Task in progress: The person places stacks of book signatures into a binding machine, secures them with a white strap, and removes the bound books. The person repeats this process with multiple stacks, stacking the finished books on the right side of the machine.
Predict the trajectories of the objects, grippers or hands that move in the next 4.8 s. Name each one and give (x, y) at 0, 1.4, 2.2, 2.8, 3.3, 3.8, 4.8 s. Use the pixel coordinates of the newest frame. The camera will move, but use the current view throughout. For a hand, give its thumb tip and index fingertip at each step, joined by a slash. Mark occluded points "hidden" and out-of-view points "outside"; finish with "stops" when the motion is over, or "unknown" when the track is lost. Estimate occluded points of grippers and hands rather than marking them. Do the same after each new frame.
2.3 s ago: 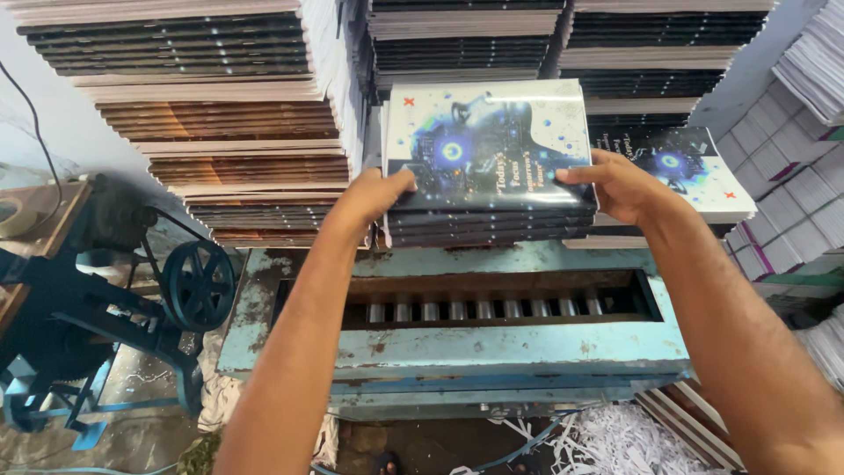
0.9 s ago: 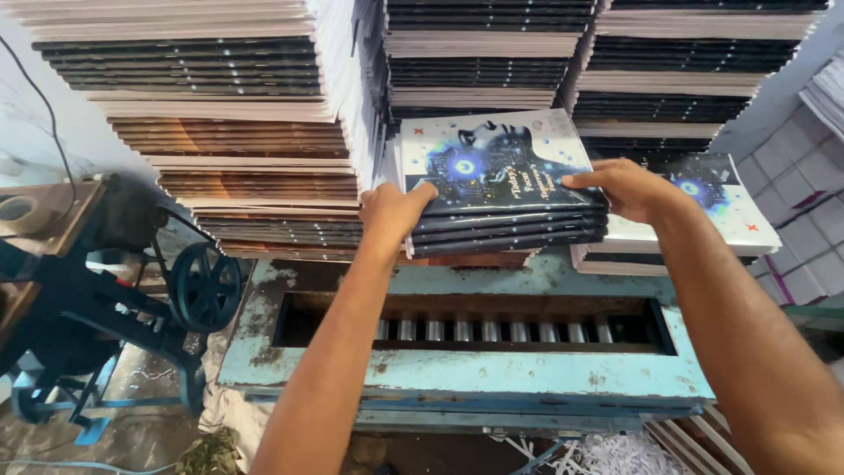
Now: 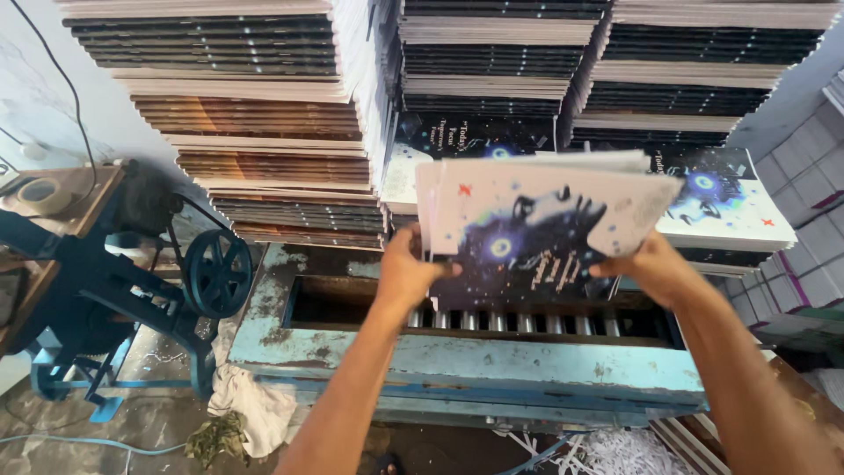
stack of notebooks with blue face covers: (534, 230) (520, 294) (512, 300) stops
left hand: (457, 271)/(433, 230) (445, 271)/(435, 256) (465, 307)/(477, 269) (477, 331)/(480, 250) (473, 312)/(465, 282) (462, 306)/(461, 288) (444, 311)/(422, 262)
right hand: (595, 270)/(588, 228) (589, 323)/(588, 272) (548, 319)/(546, 283) (538, 323)/(529, 252) (532, 319)/(536, 282) (543, 317)/(549, 283) (577, 315)/(589, 259)

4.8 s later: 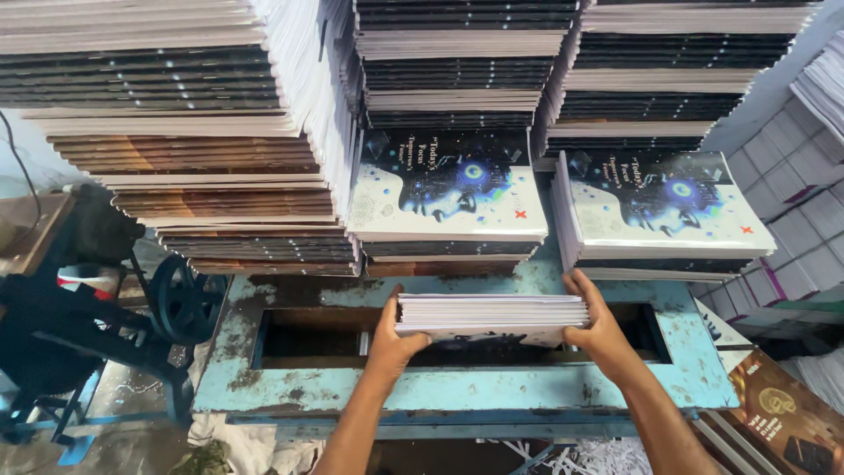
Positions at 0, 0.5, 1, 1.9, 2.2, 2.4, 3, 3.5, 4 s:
left hand: (426, 338)/(402, 285) (416, 333)/(398, 276) (419, 334)/(408, 286) (419, 331)/(426, 300) (421, 331)/(419, 295) (422, 329)/(416, 283) (410, 330)/(415, 307) (473, 344)/(463, 279) (472, 337)/(461, 291)
right hand: (564, 333)/(574, 272) (567, 332)/(565, 271) (565, 334)/(562, 279) (552, 323)/(557, 291) (560, 333)/(557, 287) (563, 340)/(568, 285) (552, 333)/(548, 294) (552, 332)/(550, 300) (527, 339)/(527, 286)

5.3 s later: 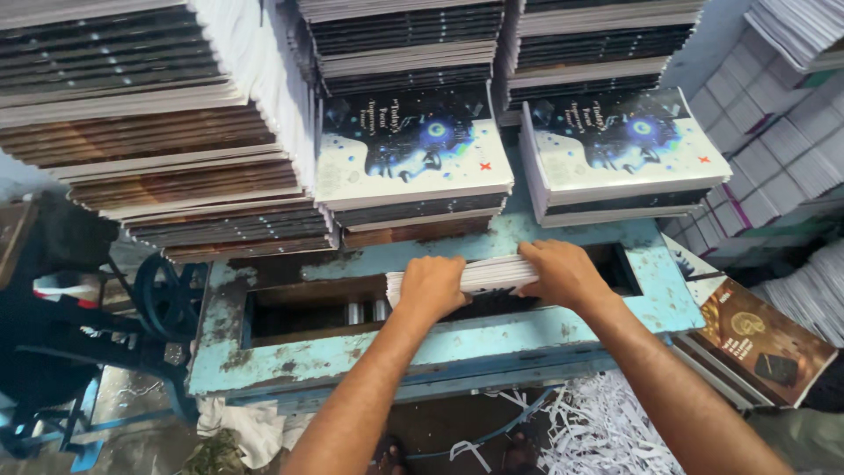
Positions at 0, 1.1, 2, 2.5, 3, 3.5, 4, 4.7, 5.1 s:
left hand: (468, 299)/(454, 277) (461, 299)/(448, 275) (455, 302)/(446, 281) stops
right hand: (521, 292)/(527, 257) (527, 369)/(531, 368) (483, 399)/(488, 384) (482, 396)/(484, 387) (484, 395)/(484, 386) (481, 391)/(474, 378) (477, 404)/(472, 405) (475, 314)/(458, 264) (469, 306)/(464, 277)

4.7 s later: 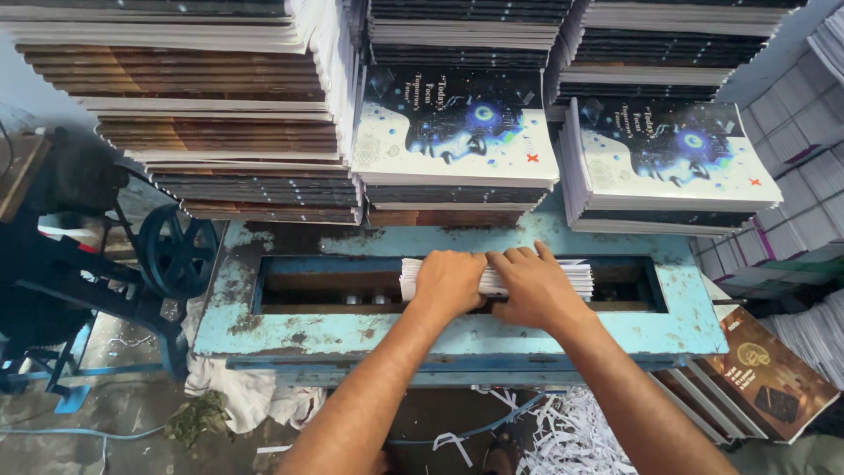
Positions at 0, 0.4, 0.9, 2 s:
right hand: (502, 308)/(490, 256) (496, 300)/(496, 269) (493, 298)/(497, 269) (487, 297)/(496, 267)

